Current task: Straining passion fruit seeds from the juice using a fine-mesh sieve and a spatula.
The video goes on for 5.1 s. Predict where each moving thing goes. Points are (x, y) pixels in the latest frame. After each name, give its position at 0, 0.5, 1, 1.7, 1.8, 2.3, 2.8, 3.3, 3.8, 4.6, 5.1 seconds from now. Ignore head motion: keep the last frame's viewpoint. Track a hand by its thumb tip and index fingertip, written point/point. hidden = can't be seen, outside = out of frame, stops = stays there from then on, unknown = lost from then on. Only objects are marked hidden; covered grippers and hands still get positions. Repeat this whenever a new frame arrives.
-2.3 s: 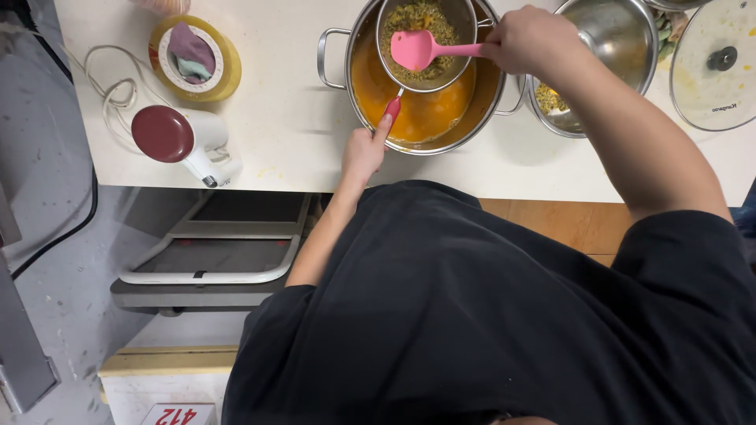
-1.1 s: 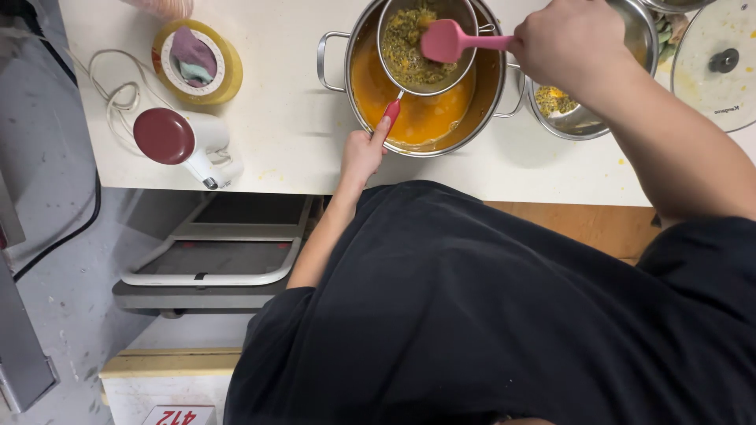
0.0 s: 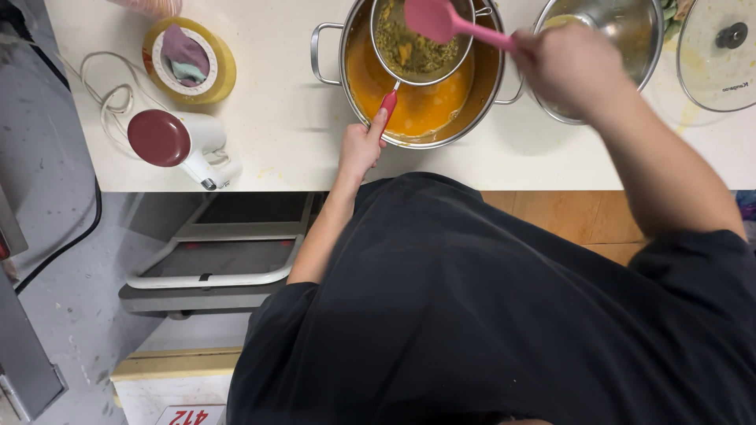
pink silicone spatula: (469, 28) (460, 21) (471, 50) (469, 47) (476, 48) (461, 55) (452, 69) (456, 63) (453, 68) (473, 54) (477, 36)
left hand: (383, 108)/(379, 146) (384, 108)/(381, 145) (385, 108)/(382, 144) (384, 109)/(380, 146) (384, 109)/(381, 146) (384, 109)/(381, 146) (384, 107)/(381, 146) (393, 106)/(399, 134) (400, 111)/(412, 129) (392, 121)/(410, 139) (411, 123)/(422, 131)
right hand: (513, 52)/(509, 42) (498, 28)/(504, 24) (520, 72)/(520, 72) (509, 64)/(511, 83) (517, 73)/(515, 74) (499, 69)/(486, 60) (486, 90)/(471, 75) (490, 94)/(482, 73) (487, 96)/(478, 74) (507, 93)/(499, 69) (517, 75)/(509, 52)

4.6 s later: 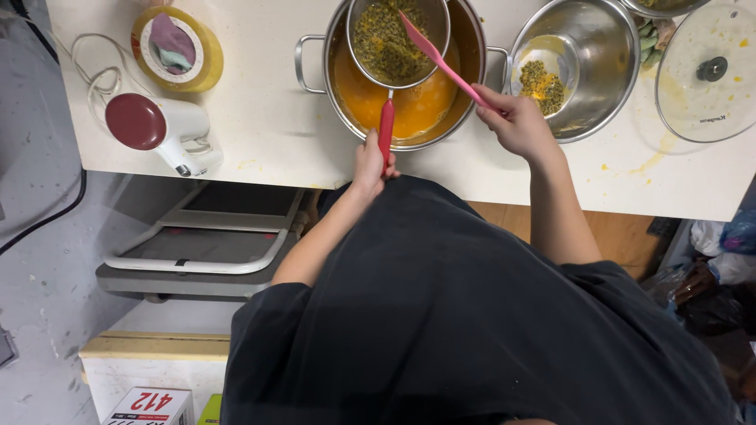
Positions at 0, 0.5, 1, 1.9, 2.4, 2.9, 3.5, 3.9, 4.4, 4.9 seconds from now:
pink silicone spatula: (448, 70) (450, 53) (429, 69) (434, 57) (433, 51) (438, 33) (400, 45) (432, 30) (438, 64) (429, 35)
left hand: (371, 128)/(387, 147) (391, 131)/(400, 140) (392, 134)/(394, 144) (388, 132)/(390, 143) stops
right hand: (478, 110)/(473, 86) (486, 93)/(480, 71) (465, 94)/(456, 83) (462, 71)/(455, 65) (469, 60)/(459, 55) (465, 55)/(467, 55) (445, 68)/(434, 57) (462, 55)/(458, 47) (471, 74)/(472, 74) (462, 62)/(456, 54)

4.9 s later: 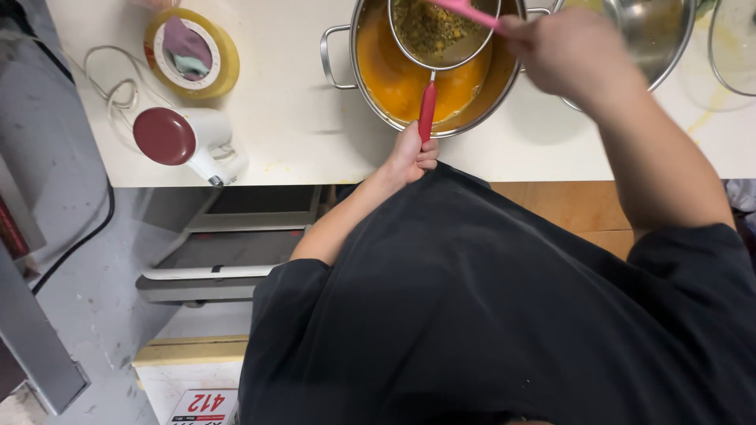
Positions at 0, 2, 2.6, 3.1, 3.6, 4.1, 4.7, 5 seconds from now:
pink silicone spatula: (472, 13) hidden (448, 36) (455, 34) (467, 33) (449, 44) (464, 33) (466, 35)

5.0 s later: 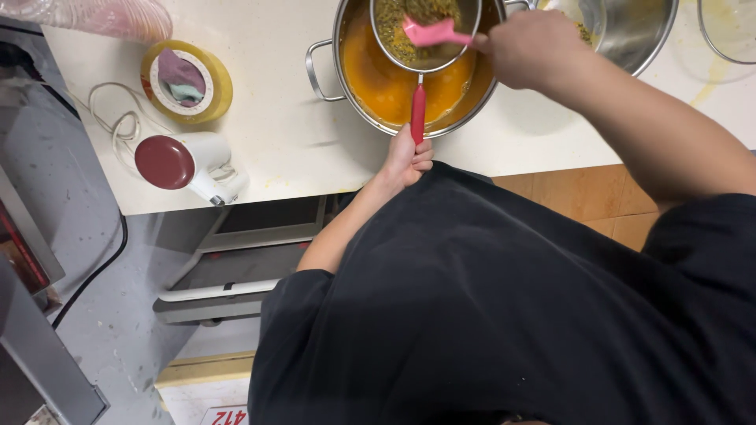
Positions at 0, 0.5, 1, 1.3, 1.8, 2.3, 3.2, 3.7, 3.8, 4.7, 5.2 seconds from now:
pink silicone spatula: (451, 35) (447, 25) (436, 30) (445, 27) (435, 47) (432, 21) (487, 19) (493, 13) (482, 15) (501, 13) (488, 4)
right hand: (488, 49)/(479, 47) (482, 52)/(475, 50) (477, 57)/(467, 54) (483, 55)/(475, 53) (481, 62)/(461, 52) (483, 49)/(461, 36) (518, 10)/(515, 7) outside/(518, 6) outside/(503, 7) outside/(513, 5) outside

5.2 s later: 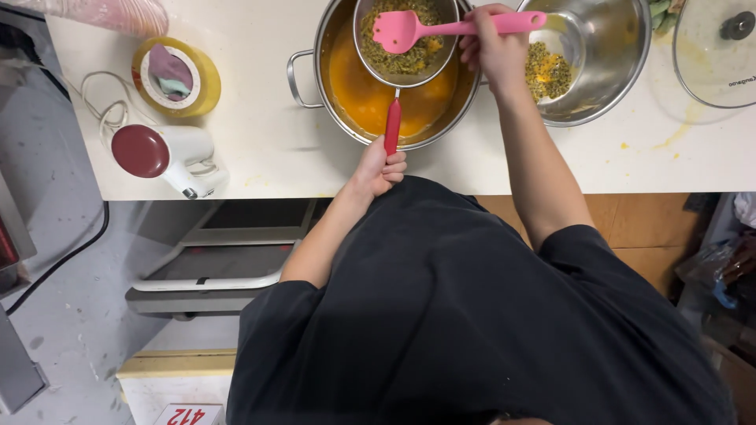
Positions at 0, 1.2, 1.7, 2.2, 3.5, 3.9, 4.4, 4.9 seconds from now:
mesh sieve with red handle: (404, 48) (406, 65) (409, 61) stops
pink silicone spatula: (456, 28) (450, 60) (453, 58) (444, 48) (462, 35) (453, 41) (459, 37) (459, 41)
left hand: (390, 132)/(396, 144) (400, 149)/(401, 162) (399, 149)/(401, 161) (397, 144)/(406, 149) (395, 145)/(399, 156) stops
right hand: (480, 11)/(470, 21) (464, 54)/(458, 59) (468, 62)/(463, 65) (454, 37)/(451, 40) (481, 17)/(471, 24) (466, 29)/(461, 39) (470, 23)/(465, 28) (472, 25)/(467, 33)

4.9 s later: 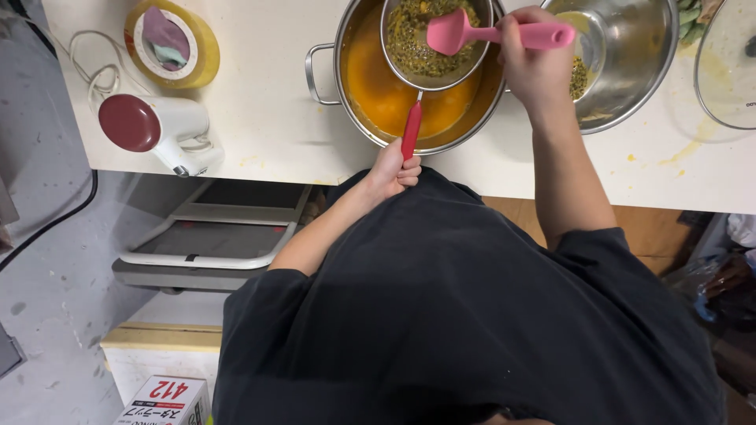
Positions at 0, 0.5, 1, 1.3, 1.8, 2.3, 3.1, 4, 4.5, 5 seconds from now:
pink silicone spatula: (491, 34) (482, 23) (494, 20) (466, 24) (478, 16) (441, 62) (461, 87) (475, 103) (474, 71) (469, 52)
left hand: (407, 136)/(410, 148) (405, 135)/(410, 146) (407, 133)/(412, 141) (405, 135)/(407, 148) (404, 131)/(411, 143) (405, 134)/(408, 145) (407, 134)/(408, 147) (405, 131)/(418, 135) stops
right hand: (507, 19)/(500, 26) (493, 7)/(493, 18) (508, 3)/(501, 16) (485, 12)/(478, 18) (494, 0)/(487, 11) (448, 66)/(449, 65) (465, 99)/(465, 91) (480, 123)/(469, 109) (484, 96)/(473, 80) (481, 89)/(468, 75)

